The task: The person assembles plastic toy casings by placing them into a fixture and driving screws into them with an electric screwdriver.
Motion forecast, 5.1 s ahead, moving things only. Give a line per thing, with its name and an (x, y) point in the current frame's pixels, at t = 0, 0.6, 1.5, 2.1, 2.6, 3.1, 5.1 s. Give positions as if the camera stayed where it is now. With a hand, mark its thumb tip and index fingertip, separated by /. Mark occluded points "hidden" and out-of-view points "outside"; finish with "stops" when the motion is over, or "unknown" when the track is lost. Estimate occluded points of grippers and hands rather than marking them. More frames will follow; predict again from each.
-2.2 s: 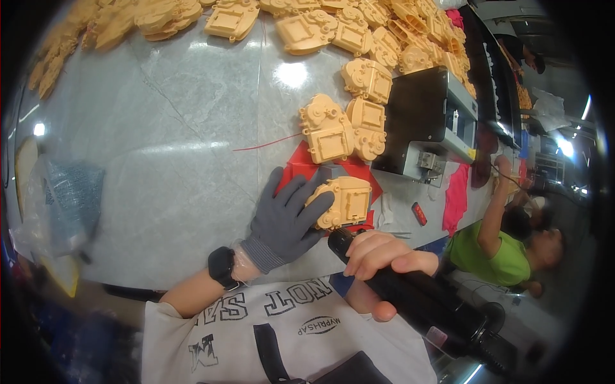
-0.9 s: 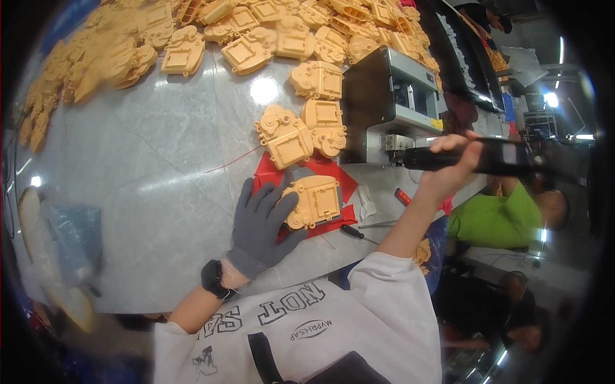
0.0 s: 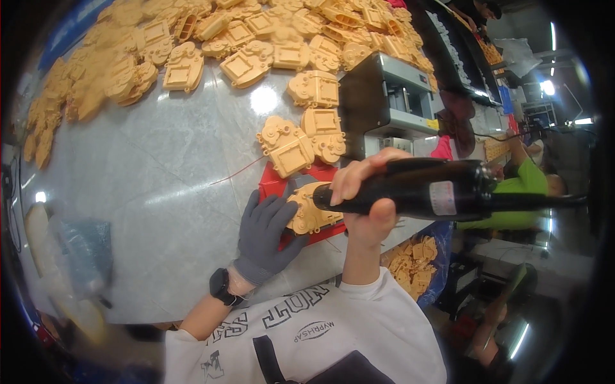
black electric screwdriver: (408, 189) (399, 186) (423, 207) (418, 199) (397, 190) (388, 193) (422, 211)
left hand: (299, 237)/(295, 205) (270, 213)/(274, 197) (289, 231)/(293, 221) (296, 230)/(283, 196) (295, 234)/(296, 210) (297, 236)/(296, 210) (99, 352)/(87, 356)
right hand: (387, 210)/(377, 154) (371, 208)/(365, 158) (449, 229)/(406, 181) (431, 222)/(406, 159) (379, 212)/(371, 152) (355, 214)/(362, 156) (449, 208)/(430, 181)

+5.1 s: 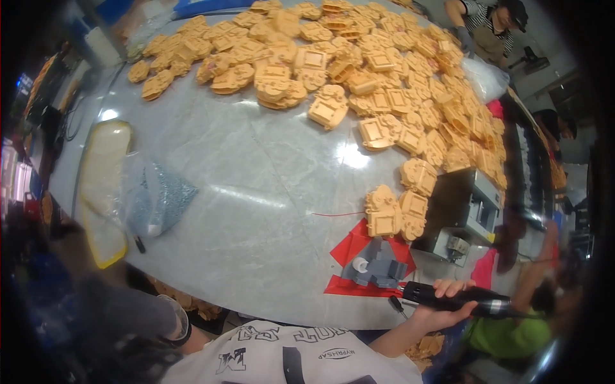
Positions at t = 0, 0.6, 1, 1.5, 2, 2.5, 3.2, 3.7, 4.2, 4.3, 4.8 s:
black electric screwdriver: (456, 300) (454, 327) (457, 317) (498, 303) (489, 294) (463, 313) (466, 303) (455, 301) stops
tan plastic toy casing: (383, 211) (356, 225) (381, 272) (389, 267) stops
left hand: (119, 278)/(100, 272) (354, 245)/(367, 201) (374, 292)/(394, 253) (390, 299)/(410, 262) (354, 293)/(365, 255) (354, 296)/(371, 275) (352, 293)/(362, 285) (356, 297)/(367, 289) (358, 298)/(371, 284) (357, 298)/(370, 289) (356, 299)/(366, 290)
right hand: (476, 304)/(471, 280) (466, 333)/(464, 315) (470, 324)/(469, 303) (508, 302)/(511, 280) (496, 296)/(496, 273) (463, 338)/(460, 299) (461, 324)/(451, 284) (476, 322)/(468, 286) (478, 321)/(470, 285) (479, 321)/(471, 285) (482, 325)/(474, 285)

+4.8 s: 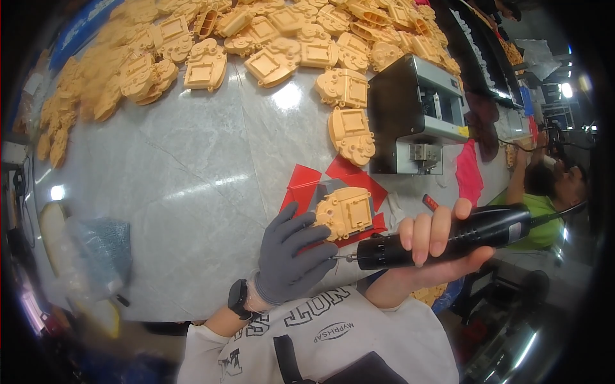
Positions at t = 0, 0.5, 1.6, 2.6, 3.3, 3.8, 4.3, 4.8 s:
black electric screwdriver: (445, 238) (444, 240) (454, 261) (446, 257) (491, 194) (430, 288) (411, 292) (401, 282)
left hand: (327, 262)/(331, 250) (329, 261)/(334, 248) (327, 246)/(331, 211) (331, 246)/(334, 212) (329, 245)/(329, 212) stops
right hand: (494, 255)/(467, 209) (493, 256)/(466, 209) (453, 293)/(458, 230) (420, 292)/(434, 228) (504, 200)/(495, 170) (420, 331)/(437, 259) (379, 326)/(398, 258) (380, 319)/(395, 249)

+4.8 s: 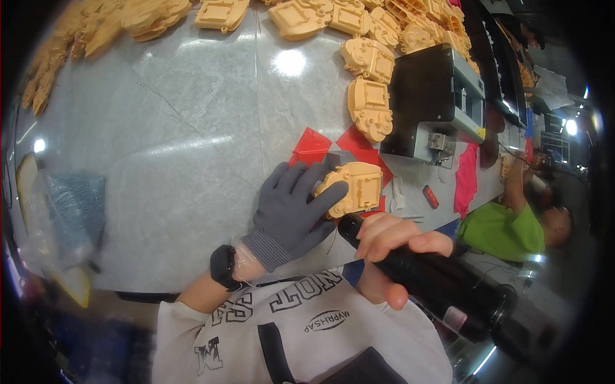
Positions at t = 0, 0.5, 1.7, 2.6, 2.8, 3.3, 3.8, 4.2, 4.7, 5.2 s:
black electric screwdriver: (425, 276) (501, 239) (467, 201) (457, 192) (463, 190) (484, 259) (466, 290) (422, 348) (406, 354) (459, 318)
tan plastic toy casing: (350, 189) (354, 191) (349, 191) (349, 191) (347, 192) (346, 220) (312, 231) (338, 258) (325, 266) (324, 246)
left hand: (326, 221)/(341, 182) (320, 213)/(343, 190) (315, 213)/(339, 189) (317, 214)/(340, 188) (323, 210)/(329, 172) (323, 228)/(331, 191) (299, 242)/(297, 202) (326, 263)/(326, 214) (320, 271)/(317, 235) (293, 256)/(292, 244)
right hand: (397, 315)/(422, 240) (521, 248)/(521, 213) (463, 253)/(462, 150) (429, 246)/(435, 147) (444, 237)/(444, 141) (508, 287)/(513, 242) (483, 330)/(508, 270) outside outside (473, 349)/(499, 319)

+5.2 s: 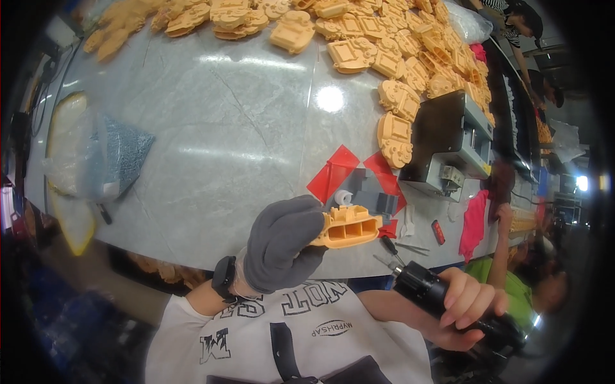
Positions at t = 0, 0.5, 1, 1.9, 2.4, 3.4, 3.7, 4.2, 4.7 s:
black electric screwdriver: (459, 307) (456, 293) (462, 265) (459, 262) (492, 333) (507, 302) (488, 317) (506, 302) (506, 277)
tan plastic toy casing: (344, 228) (258, 234) hidden hidden hidden hidden hidden hidden hidden
tan plastic toy casing: (232, 12) (232, 12) (232, 12) (231, 9) (327, 155) (370, 205) (342, 255) (373, 201) (370, 202)
left hand: (313, 240)/(321, 213) (235, 249)/(213, 214) (153, 280)/(144, 280) (249, 17)/outside (325, 183)/(338, 94) (356, 229)/(386, 182) (334, 279)/(364, 224) (365, 221)/(390, 179) (359, 226)/(385, 184)
right hand: (474, 339)/(498, 309) (471, 311)/(487, 281) (477, 271)/(487, 241) (463, 258)/(475, 243) (492, 363)/(527, 346) (505, 342)/(526, 332) (503, 356)/(518, 350) (511, 346)/(531, 330) (519, 311)/(543, 271)

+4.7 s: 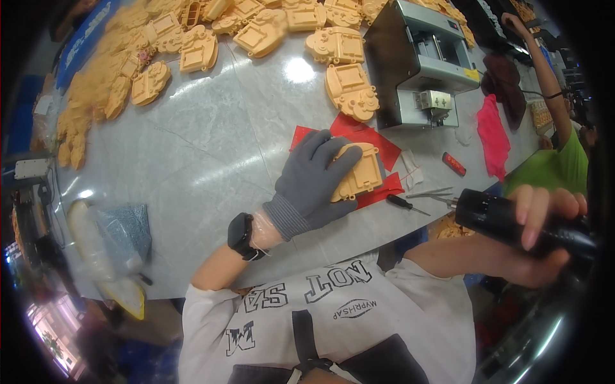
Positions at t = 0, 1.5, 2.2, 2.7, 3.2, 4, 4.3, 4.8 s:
black electric screwdriver: (533, 228) (467, 204) (457, 204) (444, 205) (444, 210) (426, 210) (435, 207) (537, 140)
left hand: (351, 201)/(357, 148) (342, 207)/(334, 162) (342, 206)/(335, 162) (343, 205)/(335, 163) (342, 206)/(335, 162) (348, 206)/(338, 162) (346, 207)/(339, 159) (341, 206)/(333, 164)
right hand: (552, 281)/(582, 211) (438, 214)/(487, 160) (412, 189)/(457, 158) (414, 204)/(459, 167) (416, 221)/(458, 182) (404, 230)/(446, 197) (414, 224)/(457, 189) (526, 115)/(540, 97)

